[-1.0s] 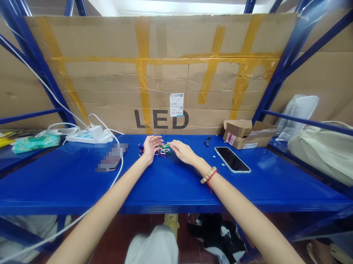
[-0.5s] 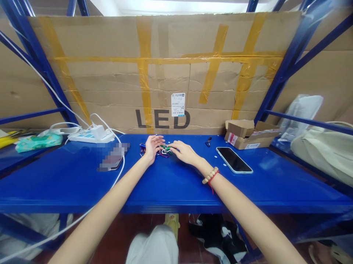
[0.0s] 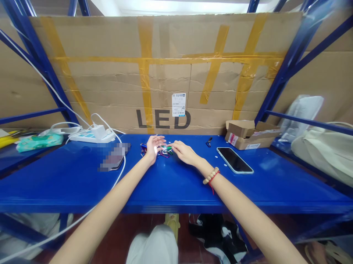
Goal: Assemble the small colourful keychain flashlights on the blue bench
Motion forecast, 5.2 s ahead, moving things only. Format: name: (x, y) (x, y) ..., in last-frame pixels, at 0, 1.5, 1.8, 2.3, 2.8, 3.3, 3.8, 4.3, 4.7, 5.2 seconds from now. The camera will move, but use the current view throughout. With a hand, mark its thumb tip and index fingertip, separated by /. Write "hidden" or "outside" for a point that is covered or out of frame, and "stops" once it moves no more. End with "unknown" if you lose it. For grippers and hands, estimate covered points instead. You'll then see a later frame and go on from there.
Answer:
green keychain flashlight: (169, 148) (218, 137) (217, 140) stops
silver keychain flashlight: hidden hidden hidden hidden (168, 145) (178, 146) (172, 138) (172, 141) (169, 144) (172, 144)
left hand: (157, 136)/(165, 137) (155, 135)/(162, 136) (150, 134)/(156, 135) (154, 134)/(158, 138) (155, 137)/(159, 138) (155, 137)/(159, 138) (166, 137)/(167, 136) (170, 140)/(171, 140) (154, 134)/(161, 136) (154, 134)/(160, 136)
right hand: (172, 147)/(167, 147) (209, 141)/(211, 140) (203, 142)/(203, 143) (173, 145)/(170, 142) (168, 148)/(166, 146) (180, 146)/(182, 146) (176, 141)/(175, 139) (171, 144)/(168, 144) (172, 145)/(169, 146) (171, 146)/(170, 146)

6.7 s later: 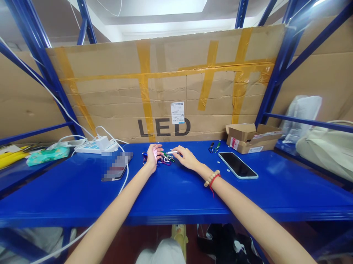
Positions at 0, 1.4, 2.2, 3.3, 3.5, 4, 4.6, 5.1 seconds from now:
silver keychain flashlight: (172, 152) (173, 150) hidden (213, 146) stops
green keychain flashlight: hidden (164, 154) (164, 154) (172, 150) (173, 152) (171, 149) (171, 152) (173, 156)
left hand: (156, 144)/(162, 146) (157, 144)/(163, 146) (154, 143)/(158, 144) (169, 147)/(169, 146) (171, 149)/(172, 149) (167, 146)/(170, 147) (156, 142)/(164, 143) (157, 142)/(165, 143)
right hand: (173, 153)/(171, 154) (175, 149)/(174, 152) (193, 145)/(194, 142) (173, 152)/(173, 151) (172, 153)/(170, 148) (173, 151)/(172, 154) (172, 153)/(175, 157) (170, 156)/(171, 159)

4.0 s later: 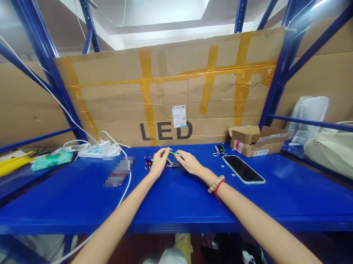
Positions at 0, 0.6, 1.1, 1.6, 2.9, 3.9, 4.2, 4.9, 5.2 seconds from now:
left hand: (170, 150)/(172, 150) (158, 146)/(166, 147) stops

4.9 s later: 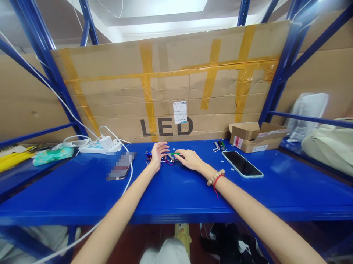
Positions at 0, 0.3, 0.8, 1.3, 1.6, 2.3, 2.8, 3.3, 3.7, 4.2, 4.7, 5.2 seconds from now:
green keychain flashlight: (174, 153) (174, 152) (174, 151) (208, 143) (216, 145) stops
silver keychain flashlight: hidden hidden hidden (170, 156) (170, 156) (178, 154) (185, 153) (177, 156) (175, 153) (172, 152) stops
left hand: (160, 142)/(167, 143) (160, 142)/(167, 143) (161, 142)/(167, 144) (162, 142)/(169, 144) (161, 142)/(168, 144) (166, 148)/(170, 147) (170, 155)/(173, 155) (174, 152)/(177, 147) (173, 151)/(173, 153) (171, 148)/(172, 151) (155, 142)/(162, 146) (159, 141)/(169, 145)
right hand: (175, 155)/(174, 156) (175, 154)/(174, 154) (177, 152)/(174, 150) (204, 146)/(206, 148) (194, 144)/(195, 142) (183, 157)/(179, 154) (180, 154)/(183, 155) (178, 156)/(178, 155) (174, 155)/(174, 152) (176, 153)/(172, 152) (175, 155)/(172, 153) (173, 155)/(172, 154)

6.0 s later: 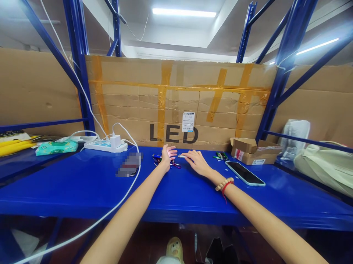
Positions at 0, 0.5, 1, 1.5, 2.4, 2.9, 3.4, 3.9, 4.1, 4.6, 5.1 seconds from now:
silver keychain flashlight: (182, 155) (183, 156) (183, 156) (184, 157) (183, 156) (197, 154) hidden hidden hidden hidden hidden
blue-purple keychain flashlight: hidden hidden hidden hidden hidden hidden hidden (171, 156) (177, 153) (174, 149) (172, 150)
left hand: (167, 144)/(176, 147) (169, 144)/(178, 147) (169, 144)/(177, 147) (169, 144)/(177, 147) (171, 144)/(178, 148) (170, 144)/(177, 148) (162, 138)/(168, 141) (162, 142)/(167, 145) (171, 143)/(174, 144) (169, 142)/(170, 151) (169, 142)/(170, 151)
right hand: (184, 157)/(180, 156) (184, 157)/(181, 157) (185, 156)/(181, 157) (184, 159)/(182, 158) (186, 156)/(182, 156) (199, 156)/(196, 156) (210, 155)/(211, 155) (170, 157)/(173, 161) (174, 154)/(175, 154) (172, 152)/(170, 148) (172, 149)/(168, 151)

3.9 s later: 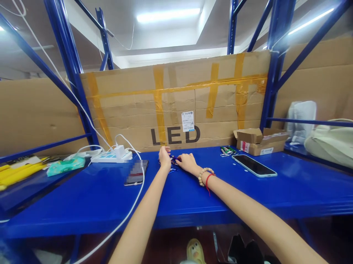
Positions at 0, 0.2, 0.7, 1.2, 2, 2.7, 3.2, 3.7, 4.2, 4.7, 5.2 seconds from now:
blue-purple keychain flashlight: (176, 159) (181, 155) (177, 151) (175, 153) stops
left hand: (164, 147)/(170, 149) (174, 146)/(176, 147) (171, 146)/(174, 154) (172, 146)/(173, 154) (167, 146)/(170, 152) (162, 145)/(169, 148) (165, 145)/(172, 148) stops
right hand: (175, 160)/(178, 164) (179, 156)/(179, 157) (176, 155)/(174, 151) (176, 152)/(172, 155) (176, 156)/(172, 152) (179, 154)/(174, 154) stops

